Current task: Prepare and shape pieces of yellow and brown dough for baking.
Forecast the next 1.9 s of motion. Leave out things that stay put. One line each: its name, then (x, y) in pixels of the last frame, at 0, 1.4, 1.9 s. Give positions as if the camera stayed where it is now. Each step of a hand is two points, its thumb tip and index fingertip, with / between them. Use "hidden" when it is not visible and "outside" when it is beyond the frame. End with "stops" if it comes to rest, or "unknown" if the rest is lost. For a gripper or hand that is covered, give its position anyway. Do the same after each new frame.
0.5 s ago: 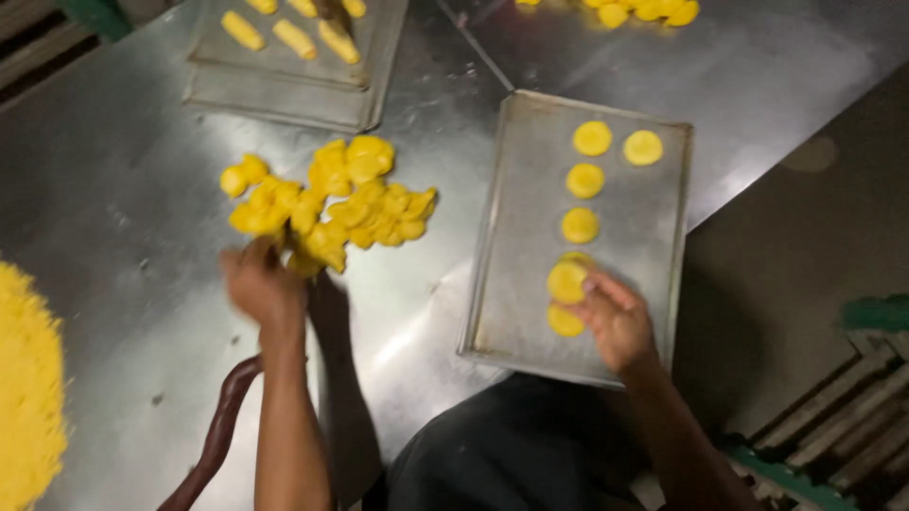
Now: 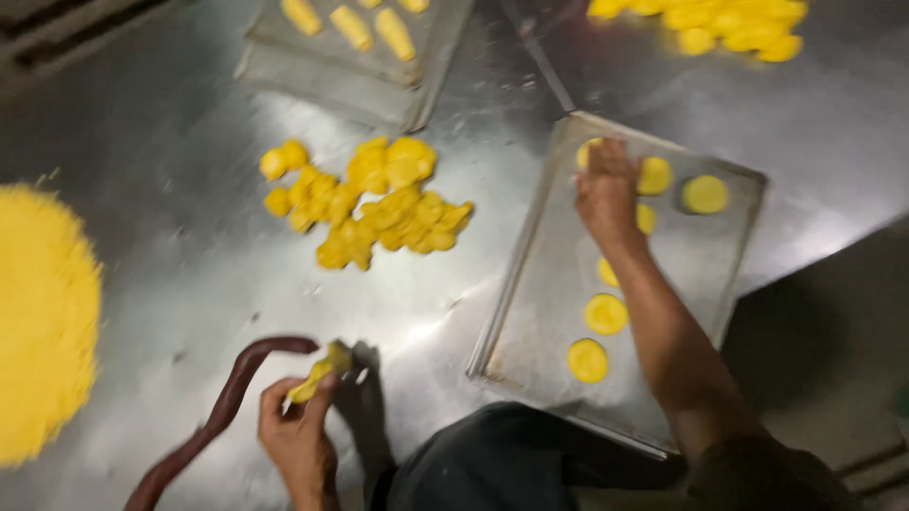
round yellow dough disc: (589, 153) (568, 182) (568, 182)
yellow dough lump: (321, 372) (208, 440) (326, 395)
small pinch of brown dough: hidden (297, 344) (332, 412)
left hand: (326, 380)/(303, 379) (206, 442)/(215, 425) (326, 437)/(315, 388)
right hand: (581, 173)/(590, 148) (300, 341)/(295, 338) (341, 410)/(355, 381)

